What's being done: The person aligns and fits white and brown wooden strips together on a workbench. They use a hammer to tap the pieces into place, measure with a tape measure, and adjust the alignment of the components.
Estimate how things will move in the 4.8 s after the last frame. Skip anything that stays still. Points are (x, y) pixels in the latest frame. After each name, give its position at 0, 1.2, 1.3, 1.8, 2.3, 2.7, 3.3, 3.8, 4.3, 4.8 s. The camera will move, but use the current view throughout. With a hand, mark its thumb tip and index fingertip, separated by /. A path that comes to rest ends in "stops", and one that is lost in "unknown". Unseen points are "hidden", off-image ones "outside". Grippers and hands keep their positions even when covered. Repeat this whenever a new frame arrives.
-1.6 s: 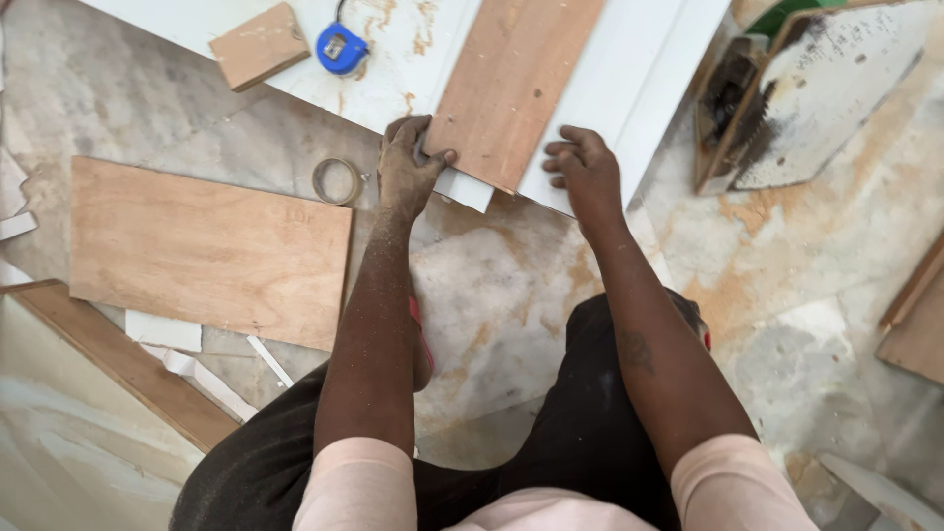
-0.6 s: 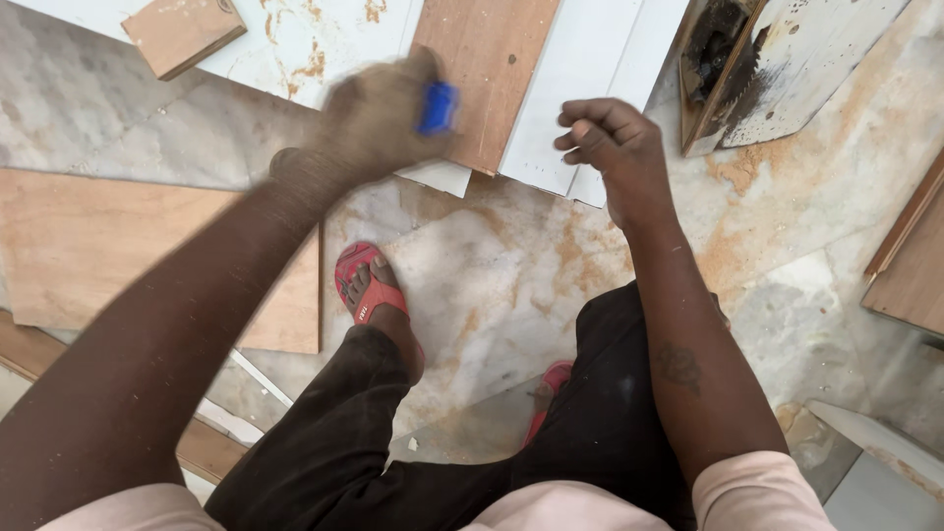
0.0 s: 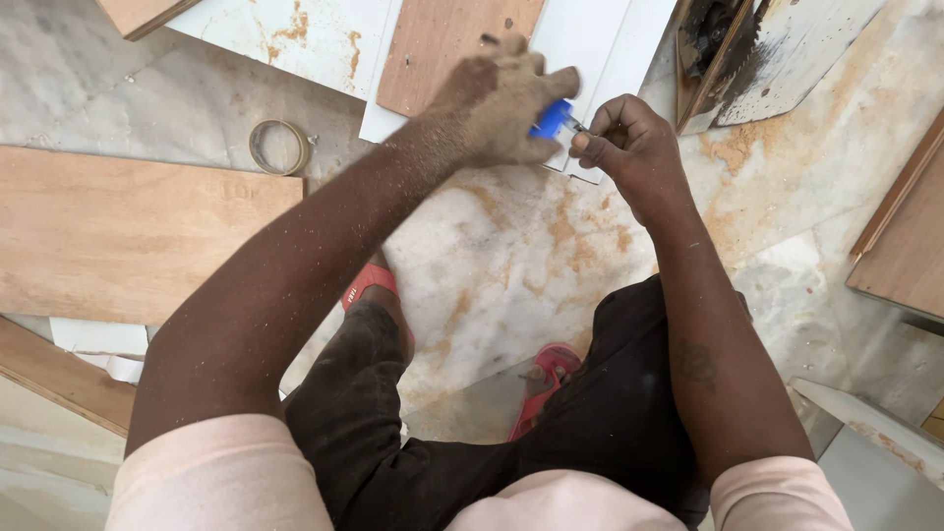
blue tape measure: (549, 119) (507, 122) (508, 123) (510, 130) (510, 125) (508, 104) (504, 92) (506, 124) (431, 83) (378, 100)
left hand: (540, 145)/(555, 87) (509, 114)/(510, 99) (511, 112)/(511, 101) (508, 121)/(504, 110) (506, 117)/(502, 109) (509, 94)/(514, 88) (507, 83)/(514, 72) (525, 86)/(526, 81) (467, 36)/(462, 32) (400, 33)/(397, 30)
right hand: (579, 136)/(595, 129) (564, 143)/(577, 154) (563, 143)/(577, 154) (559, 146)/(573, 160) (558, 145)/(573, 162) (560, 123)/(574, 143) (562, 108)/(577, 124) (587, 108)/(597, 127) (616, 101)/(645, 63) outside

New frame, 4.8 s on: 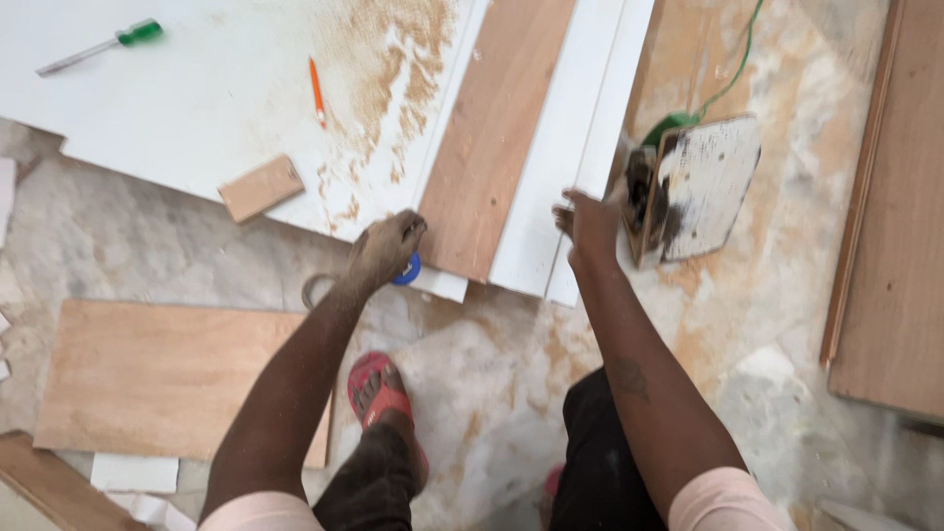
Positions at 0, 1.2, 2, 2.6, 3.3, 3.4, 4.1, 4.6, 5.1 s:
blue tape measure: (404, 267) hidden hidden (393, 232) (363, 128) (360, 103) stops
left hand: (422, 225)/(419, 223) (402, 264)/(405, 260) (415, 230)/(415, 230) (416, 200)/(419, 199) (424, 152)/(396, 123) (455, 167)/(438, 131) (480, 183)/(475, 163) (493, 205)/(488, 167) (490, 208)/(489, 171)
right hand: (567, 188)/(616, 166) (487, 265)/(510, 200) (486, 267)/(511, 199) (492, 256)/(516, 198) (523, 278)/(525, 240) (515, 272)/(517, 232) (739, 174)/(720, 174) (743, 222)/(778, 182) outside

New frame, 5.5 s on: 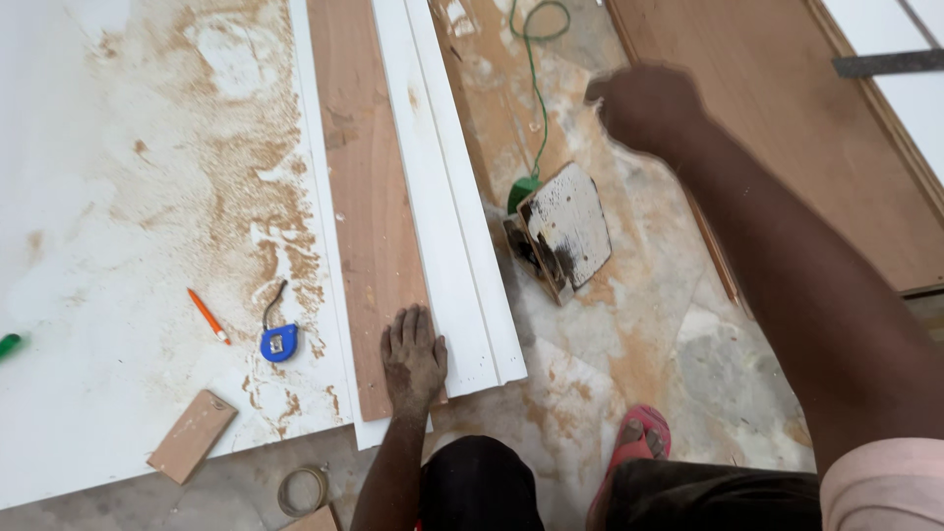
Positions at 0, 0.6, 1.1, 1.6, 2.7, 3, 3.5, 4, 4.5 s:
green circular saw with white base plate: (561, 230) (559, 235) (586, 264) (640, 372) (565, 404) (566, 389) (576, 372) (592, 361) (595, 361)
strip of beige masking tape: hidden hidden hidden (697, 344) (697, 344) (697, 344) (697, 344) (559, 443) (567, 440)
left hand: (440, 337)/(419, 308) (438, 343)/(417, 312) (434, 344)/(415, 314) (432, 354)/(414, 322) (508, 370)/(507, 385) (501, 324)/(497, 331) (557, 283)/(559, 318) (585, 345)/(563, 303) (585, 345)/(563, 311)
right hand: (616, 113)/(594, 101) (557, 202)/(542, 188) (582, 234)/(588, 222) (701, 365)/(705, 383) (634, 423)/(651, 427) (627, 473)/(634, 464) (609, 478)/(598, 468) (594, 430)/(585, 425) (600, 426)/(596, 430)

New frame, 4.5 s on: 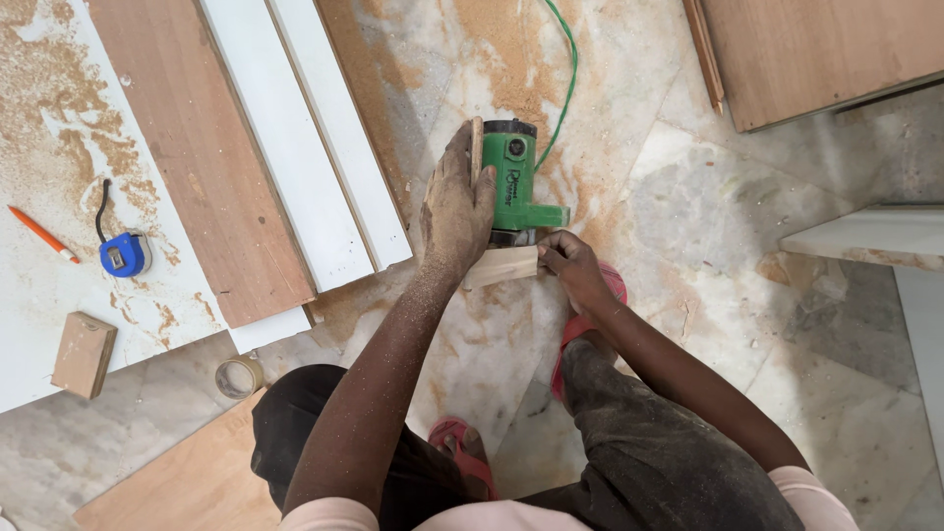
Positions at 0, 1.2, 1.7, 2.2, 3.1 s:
green circular saw with white base plate: (504, 189) (505, 183) (511, 219) (480, 188) (463, 213)
strip of beige masking tape: (501, 264) (523, 228) (463, 211) (426, 184) (101, 252)
left hand: (488, 170)/(462, 124) (469, 173)/(465, 148) (463, 197)/(466, 192) (396, 179)/(390, 170) (196, 285)/(143, 275)
right hand: (539, 247)/(537, 250) (540, 212)/(557, 230) (410, 171)/(456, 168) (489, 185)/(493, 172) (427, 191)/(427, 165)

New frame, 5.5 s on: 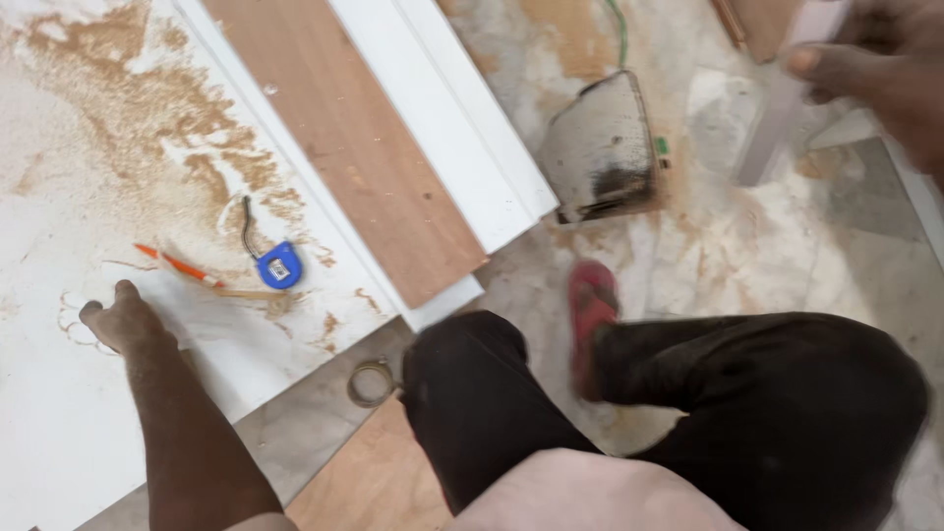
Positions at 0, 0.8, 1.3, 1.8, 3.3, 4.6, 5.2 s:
green circular saw with white base plate: (605, 150) (636, 156) (616, 157) (607, 151) (596, 122) (622, 120) (666, 108)
short white laminate strip: (789, 91) (624, 161) (599, 160) (601, 155) (602, 136) (538, 254) (590, 119)
left hand: (131, 279)/(99, 291) (646, 156)/(608, 135) (622, 150)/(585, 135) (622, 152)/(584, 134) (685, 88)/(664, 68) (595, 217)/(582, 210) (601, 115)/(586, 106)
right hand: (815, 48)/(843, 24) (700, 100)/(683, 100) (683, 64)/(666, 51) (664, 62)/(651, 48) (661, 153)/(654, 143) (669, 141)/(659, 121) (736, 63)/(736, 55)

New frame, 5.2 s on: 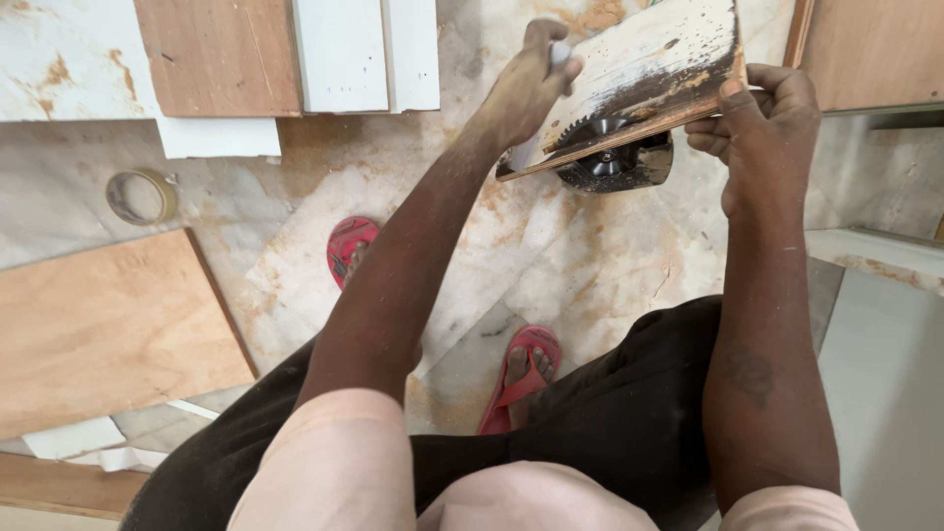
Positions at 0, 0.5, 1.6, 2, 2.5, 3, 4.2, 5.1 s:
green circular saw with white base plate: (634, 94) (631, 87) (615, 88) (623, 85) (630, 83) (626, 86) (622, 86) (620, 98)
short white laminate strip: (555, 59) (479, 119) (484, 114) (576, 99) (583, 100) (586, 98) (564, 119) (557, 107)
left hand: (566, 59)/(561, 43) (559, 100)/(571, 56) (474, 132)/(471, 113) (554, 104)/(566, 98) (559, 105)/(578, 95) (560, 106)/(579, 87) (551, 128)/(555, 115) (544, 110)/(557, 108)
right hand: (730, 78)/(740, 73) (730, 72)/(740, 66) (717, 71)/(731, 64) (721, 66)/(730, 59) (732, 59)/(743, 50) (719, 60)/(737, 45) (720, 61)/(741, 39) (714, 63)/(729, 45)

